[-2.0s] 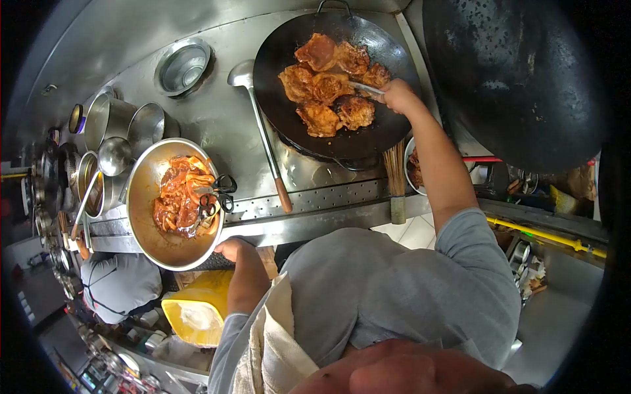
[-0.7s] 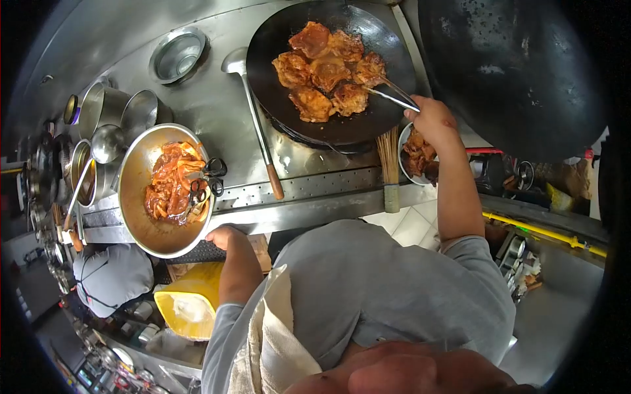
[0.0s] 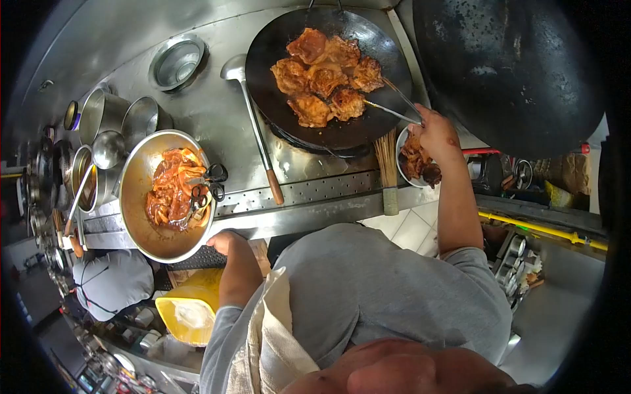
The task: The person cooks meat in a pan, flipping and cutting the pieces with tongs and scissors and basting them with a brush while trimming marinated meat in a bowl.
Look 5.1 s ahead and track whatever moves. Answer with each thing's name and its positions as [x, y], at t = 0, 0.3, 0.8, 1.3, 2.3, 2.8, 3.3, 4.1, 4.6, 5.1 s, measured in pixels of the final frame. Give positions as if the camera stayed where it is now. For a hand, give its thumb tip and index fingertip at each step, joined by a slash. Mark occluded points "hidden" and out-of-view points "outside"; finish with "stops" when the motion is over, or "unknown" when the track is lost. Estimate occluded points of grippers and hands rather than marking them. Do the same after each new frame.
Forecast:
metal tongs: [394, 104] [364, 86] [353, 86] [254, 198] [150, 281] [150, 267] [163, 254] [164, 239] stops
black-handled scissors: [198, 201] [198, 201] [198, 201] [198, 201] [181, 207] [347, 93] [339, 84] [339, 84] [348, 86] [355, 77]
left hand: [208, 245]/[227, 240] [208, 245]/[226, 240] [207, 244]/[225, 240] [210, 241]/[220, 239] [165, 278]/[169, 272] [168, 262]/[172, 256] [186, 248]/[190, 242] [189, 235]/[194, 229] stops
right hand: [412, 126]/[417, 105] [381, 93]/[377, 84] [376, 84]/[376, 81] [282, 224]/[267, 194] [181, 212]/[188, 208] [335, 89]/[345, 103] [329, 78]/[338, 92] [329, 76]/[337, 88] [355, 94]/[362, 90] [371, 78]/[372, 78]

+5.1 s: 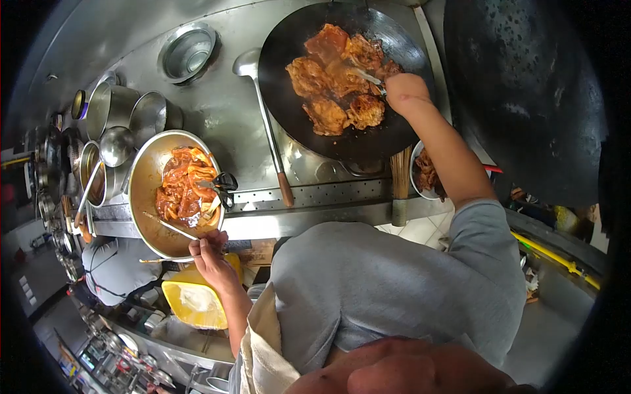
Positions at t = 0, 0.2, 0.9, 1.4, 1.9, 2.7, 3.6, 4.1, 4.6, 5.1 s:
metal tongs: [175, 244] [175, 240] [174, 234] [175, 232] [177, 233] [177, 234] [181, 229] [183, 220] [180, 226] [179, 225]
black-handled scissors: [377, 83] [379, 80] [379, 89] [380, 85] [385, 105] [373, 78] [372, 75] [355, 51] [371, 72] [389, 98]
small dark seared meat piece: [389, 70] [389, 70] [389, 70] [389, 70] [389, 70] [388, 88] [386, 83] stops
left hand: [201, 241]/[205, 235] [202, 237]/[206, 231] [202, 233]/[207, 228] [202, 231]/[205, 226] [203, 233]/[207, 228] [204, 232]/[206, 226] [209, 229]/[213, 226] [210, 219]/[213, 215] [205, 225]/[210, 221] [205, 224]/[210, 218]
right hand: [394, 89]/[394, 88] [398, 91]/[397, 91] [383, 99]/[391, 98] [386, 101]/[398, 97] [391, 131]/[399, 120] [361, 78]/[380, 85] [354, 72]/[372, 82] [334, 47]/[360, 56] [353, 75]/[374, 79] [380, 103]/[400, 113]

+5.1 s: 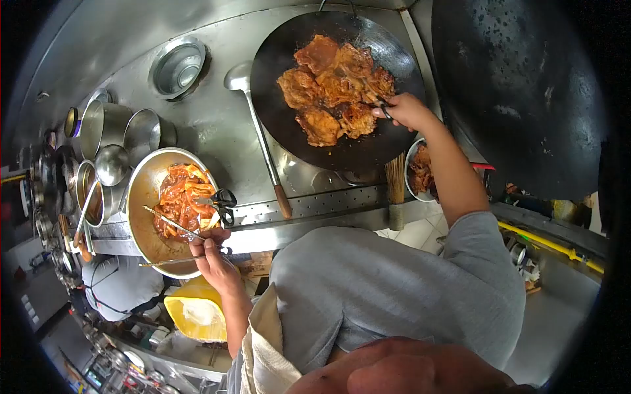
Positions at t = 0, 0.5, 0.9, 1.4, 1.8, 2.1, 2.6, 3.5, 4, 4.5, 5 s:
metal tongs: [181, 243] [189, 242] [186, 251] [185, 251] [182, 251] [184, 249] [183, 251] [183, 257] [183, 254] [185, 243] [187, 241]
black-handled scissors: [381, 104] [408, 112] [378, 95] [370, 84] [373, 79] [369, 81] [365, 75] [370, 75] [365, 78] [371, 77] [387, 103]
browned meat piece with a folded edge: [353, 60] [353, 60] [353, 60] [353, 60] [353, 60] [353, 60] [355, 53] [355, 60] [347, 61] [342, 58] [348, 74]
left hand: [207, 241]/[211, 235] [215, 242]/[218, 237] [210, 249]/[213, 243] [207, 250]/[211, 243] [205, 249]/[208, 244] [206, 247]/[210, 242] [206, 248]/[208, 242] [205, 253]/[208, 248] [207, 250]/[209, 245] [210, 241]/[210, 236] [212, 240]/[215, 233]
right hand: [372, 112]/[392, 120] [403, 128]/[414, 124] [384, 108]/[396, 107] [384, 86]/[386, 85] [388, 82]/[392, 79] [387, 82]/[387, 81] [375, 81]/[378, 80] [380, 77]/[387, 77] [366, 89]/[378, 87] [366, 87]/[371, 90] [380, 111]/[391, 113]

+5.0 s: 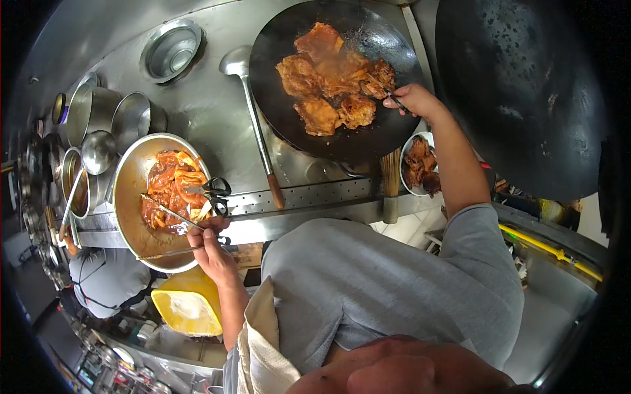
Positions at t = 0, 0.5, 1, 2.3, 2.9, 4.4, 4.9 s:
black-handled scissors: [388, 96] [395, 100] [389, 86] [385, 91] [373, 83] [396, 90] [386, 84]
right hand: [382, 103]/[391, 106] [383, 98]/[389, 109] [379, 81]/[383, 98] [376, 88]/[383, 102] [360, 79]/[369, 91] [387, 93]/[398, 103] [379, 85]/[385, 96]

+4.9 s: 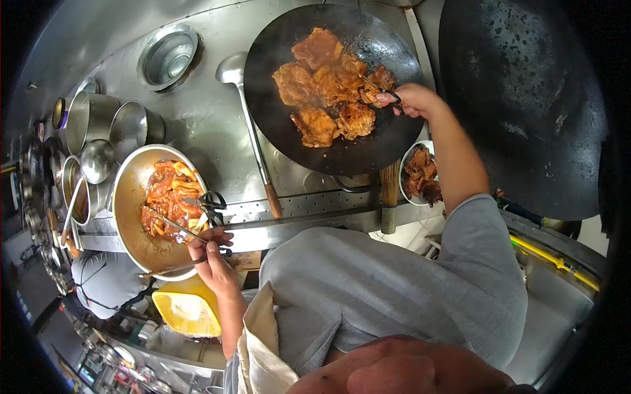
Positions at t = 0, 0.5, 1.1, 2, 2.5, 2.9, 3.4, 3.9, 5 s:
metal tongs: [181, 246] [183, 242] [182, 242] [184, 242] [183, 241] [183, 239] [183, 241] [184, 239] [189, 235]
black-handled scissors: [386, 94] [383, 89] [382, 90] [386, 92] [385, 94] [385, 93] [373, 87] [381, 92] [395, 72]
browned meat piece with a folded edge: [350, 69] [350, 69] [350, 69] [350, 69] [350, 69] [350, 69] [350, 69] [348, 67] [372, 41]
right hand: [379, 96]/[385, 107] [376, 94]/[384, 104] [371, 94]/[383, 103] [380, 96]/[385, 107] [376, 98]/[383, 107] [375, 96]/[387, 104] [358, 90]/[374, 99] [369, 92]/[385, 102] [389, 79]/[387, 81]

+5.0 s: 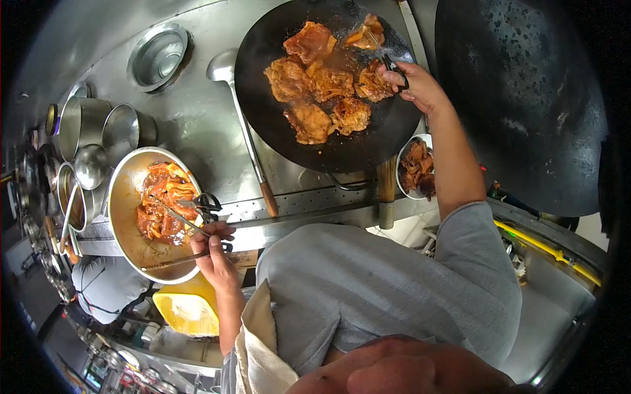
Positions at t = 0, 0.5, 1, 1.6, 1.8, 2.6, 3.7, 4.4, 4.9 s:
black-handled scissors: [390, 66] [363, 101] [385, 61] [373, 77] [364, 79] [376, 72] [367, 70] [370, 68] [373, 75]
browned meat piece with a folded edge: [366, 34] [341, 65] [346, 44] [346, 46] [346, 46] [345, 46] [340, 47] stops
right hand: [384, 73]/[383, 75] [365, 122]/[373, 112] [398, 69]/[398, 67] [373, 92]/[387, 88] [364, 85]/[379, 82] [374, 88]/[388, 81] [370, 90]/[377, 78] [363, 76]/[370, 74] [372, 92]/[383, 85]

